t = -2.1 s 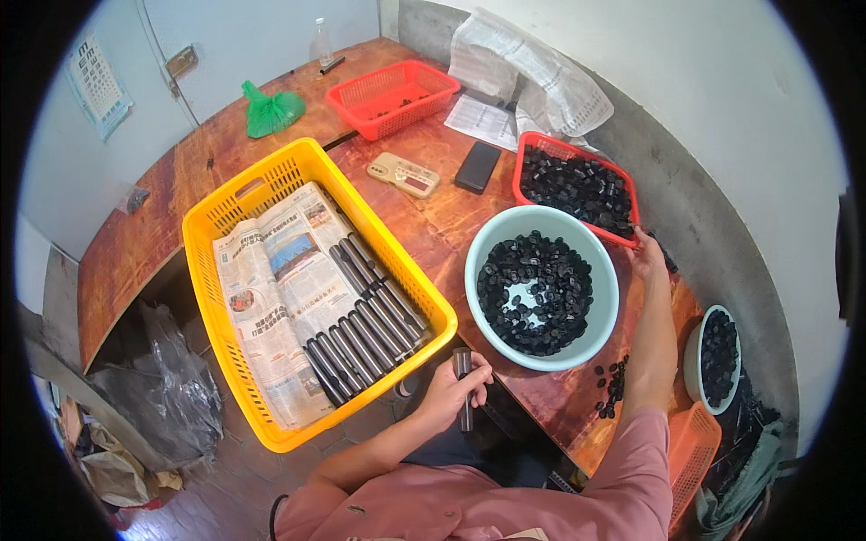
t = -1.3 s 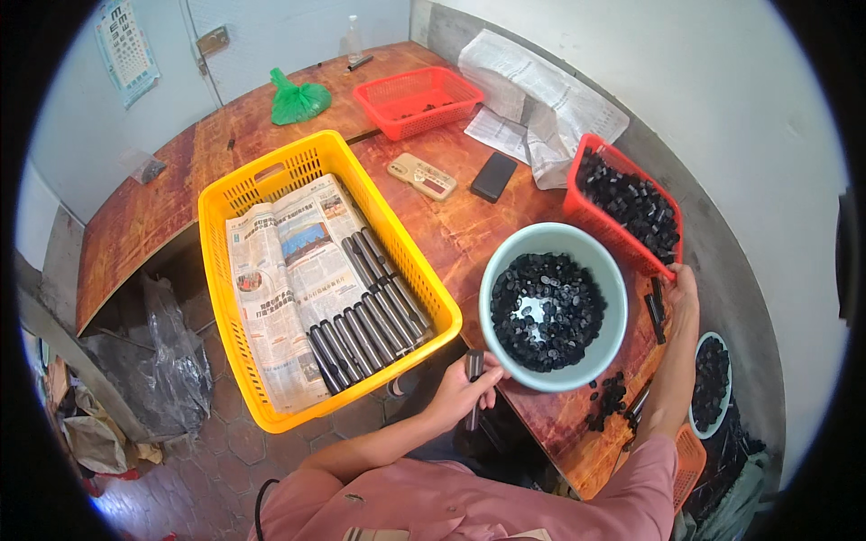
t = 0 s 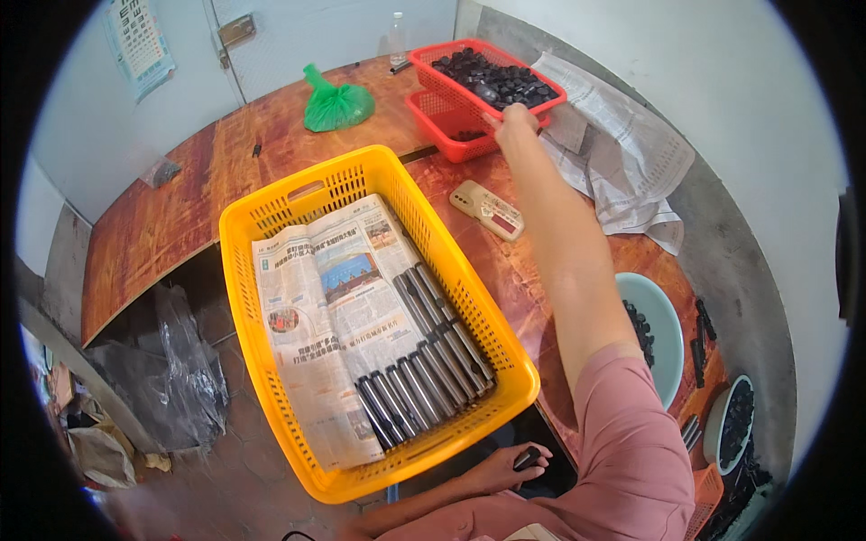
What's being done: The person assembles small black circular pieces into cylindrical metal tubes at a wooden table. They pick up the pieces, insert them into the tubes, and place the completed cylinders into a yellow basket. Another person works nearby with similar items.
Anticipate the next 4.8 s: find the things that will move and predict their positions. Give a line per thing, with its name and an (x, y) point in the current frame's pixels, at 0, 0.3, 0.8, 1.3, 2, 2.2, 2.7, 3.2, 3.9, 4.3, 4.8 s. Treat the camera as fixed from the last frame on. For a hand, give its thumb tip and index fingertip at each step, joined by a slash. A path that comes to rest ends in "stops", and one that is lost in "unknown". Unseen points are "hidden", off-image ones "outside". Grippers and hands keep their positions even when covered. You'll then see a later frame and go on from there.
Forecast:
dark metal tube: (526, 458) (521, 445) (537, 451) (557, 418) (516, 486) (552, 468) (572, 457) (576, 442) (584, 424) (587, 423) (618, 462)
blue plastic stool: hidden hidden hidden (525, 509) (495, 487) (490, 483) stops
left hand: (541, 470)/(548, 456) (539, 454)/(544, 442) (558, 455)/(560, 448) (589, 406)/(588, 396) (544, 477)/(544, 463) (575, 461)/(573, 447) (588, 460)/(583, 448) (605, 433)/(601, 421) (613, 422)/(605, 415) (612, 423)/(606, 414) (643, 462)/(643, 457)
right hand: (513, 109)/(516, 108) (493, 109)/(493, 110) (660, 196)/(653, 187) (528, 530)/(527, 519) (473, 495)/(479, 482) (473, 493)/(472, 482) (469, 487)/(470, 471) (522, 496)/(528, 486) outside outside (555, 528)/(557, 523)

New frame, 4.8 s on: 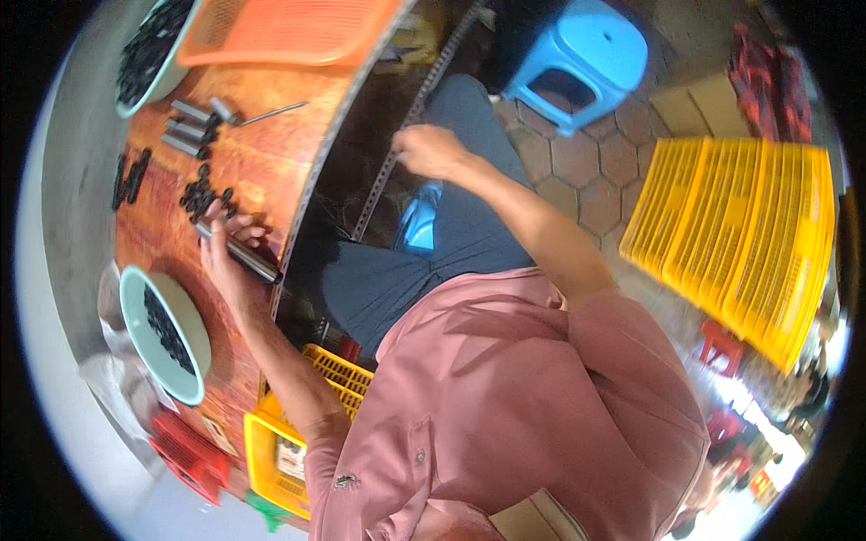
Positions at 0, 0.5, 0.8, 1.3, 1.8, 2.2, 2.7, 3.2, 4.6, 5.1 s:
dark metal tube: (240, 252) (244, 243) (268, 214) (274, 181) (279, 193) (284, 202) (288, 194) (286, 189) (271, 169) (273, 160)
left hand: (216, 221)/(222, 202) (208, 214)/(229, 210) (227, 196)/(242, 197) (252, 173)/(268, 184) (267, 183)/(279, 197) (278, 191)/(286, 202) (281, 186)/(296, 192) (285, 175)/(293, 181) (231, 158)/(252, 159) (238, 143)/(261, 145)
right hand: (408, 156)/(404, 151) (406, 167)/(404, 165) (405, 129)/(405, 127) (413, 106)/(415, 102) (421, 109)/(423, 104) (426, 109)/(429, 104) (429, 111)/(432, 105) (428, 111)/(431, 104) (399, 123)/(397, 114) (424, 208)/(409, 193)

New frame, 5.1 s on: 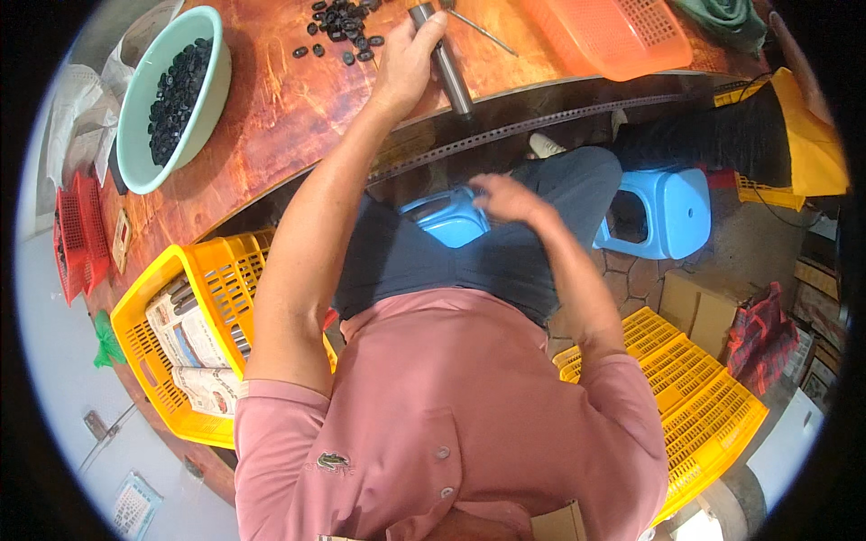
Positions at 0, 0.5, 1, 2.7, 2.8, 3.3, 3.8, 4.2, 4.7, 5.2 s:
dark metal tube: (442, 60) (433, 55) (437, 57) (269, 82) (278, 81) (251, 77) (262, 101) (307, 111) stops
left hand: (438, 18)/(444, 40) (426, 9)/(434, 28) (429, 10)/(436, 29) (226, 66)/(278, 72) (243, 59)/(286, 67) (232, 53)/(257, 69) (202, 85)/(242, 68) (275, 86)/(294, 74) (286, 86)/(300, 69) (285, 82)/(297, 70)
right hand: (475, 204)/(471, 182) (457, 244)/(452, 216) (457, 254)/(450, 230) (437, 175)/(431, 163) (436, 181)/(430, 169) (437, 193)/(429, 184) (436, 199)/(430, 191) (433, 194)/(427, 186) (426, 211)/(422, 203) (426, 211)/(420, 203)

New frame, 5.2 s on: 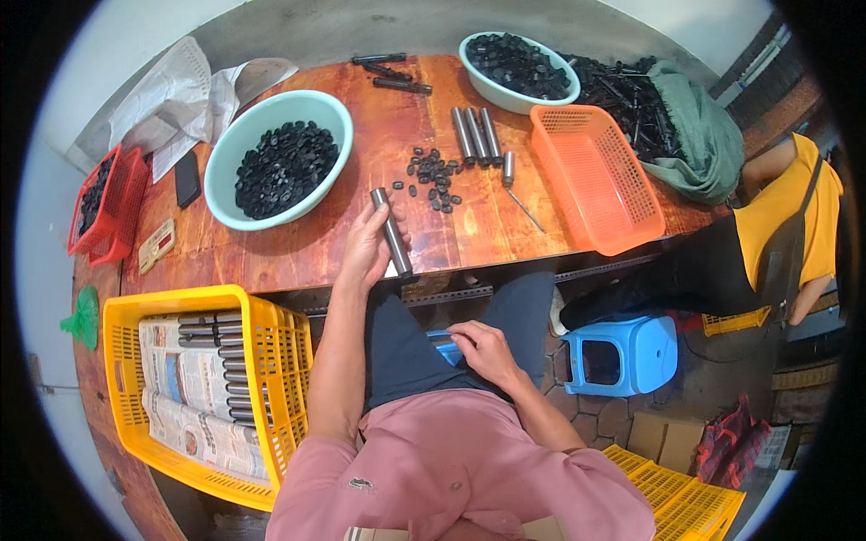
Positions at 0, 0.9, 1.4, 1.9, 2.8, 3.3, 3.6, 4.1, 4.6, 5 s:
left hand: (384, 205)/(392, 198) (375, 204)/(392, 193) (372, 209)/(388, 199) (372, 208)/(389, 199) (377, 209)/(390, 198) (378, 239)/(394, 209) (373, 208)/(386, 195) (372, 214)/(384, 202) (382, 215)/(393, 200) (384, 213)/(396, 197)
right hand: (457, 337)/(453, 330) (459, 326)/(454, 320) (444, 256)/(438, 225) (403, 193)/(398, 164) (520, 84)/(521, 78) (532, 80)/(529, 72) (525, 76)/(527, 66) (470, 184)/(469, 180) (435, 198)/(433, 187) (440, 205)/(432, 192)

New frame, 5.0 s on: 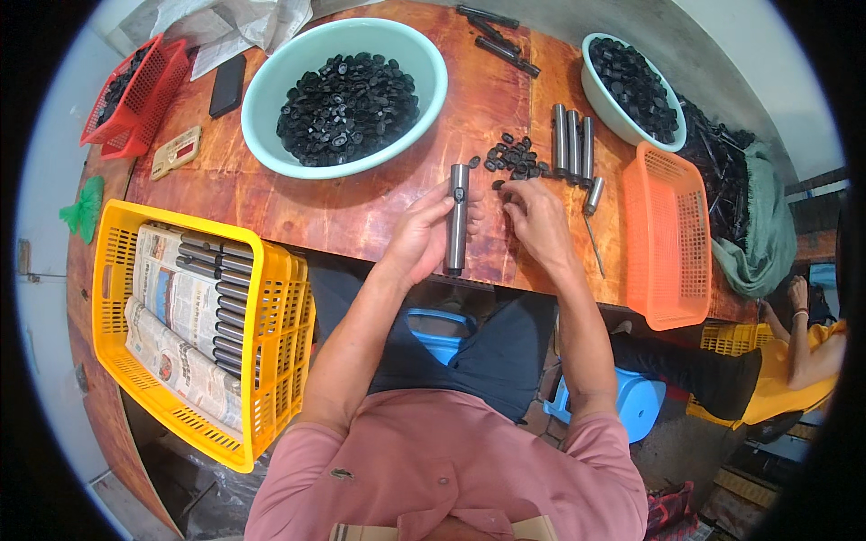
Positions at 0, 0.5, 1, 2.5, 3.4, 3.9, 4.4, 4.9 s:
dark metal tube: (457, 219) (458, 218) (459, 218) (468, 222) (455, 229) (463, 230) (488, 228) (486, 215)
small black oval piece: hidden (510, 194) (513, 202) (474, 199) hidden hidden hidden hidden
left hand: (451, 197)/(469, 181) (452, 197)/(466, 177) (453, 197)/(467, 182) (467, 205)/(477, 178) (459, 196)/(476, 204) (470, 197)/(480, 200) (504, 240)/(512, 208) (485, 231)/(504, 207)
right hand: (512, 205)/(508, 188) (509, 197)/(512, 187) (516, 209)/(523, 198) (481, 214)/(483, 197) (498, 227)/(499, 209) (516, 202)/(517, 192) (516, 215)/(508, 206) (512, 220)/(508, 206)

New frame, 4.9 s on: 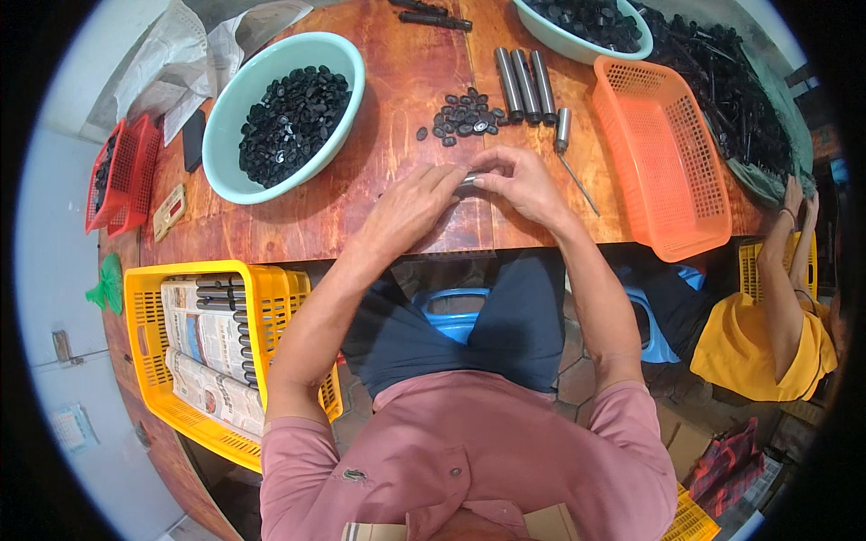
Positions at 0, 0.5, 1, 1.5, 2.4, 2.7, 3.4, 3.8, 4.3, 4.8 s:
dark metal tube: (449, 184) (443, 199) (431, 204) (430, 213) (410, 232) (398, 243) (380, 238) (379, 240) (362, 247) (378, 245)
left hand: (452, 200)/(462, 170) (456, 210)/(459, 183) (458, 216)/(456, 194) (459, 218)/(454, 197) (420, 211)/(431, 215) (403, 215)/(416, 222) (367, 206)/(394, 215) (360, 206)/(391, 216) (349, 218)/(370, 224) (366, 212)/(388, 219)
right hand: (480, 181)/(473, 168) (485, 199)/(482, 182) (448, 159)/(454, 158) (457, 155)/(464, 156) (469, 141)/(469, 155) (464, 142)/(469, 157) (463, 144)/(466, 150) (461, 145)/(465, 150) (565, 192)/(584, 174) (617, 239)/(626, 238)

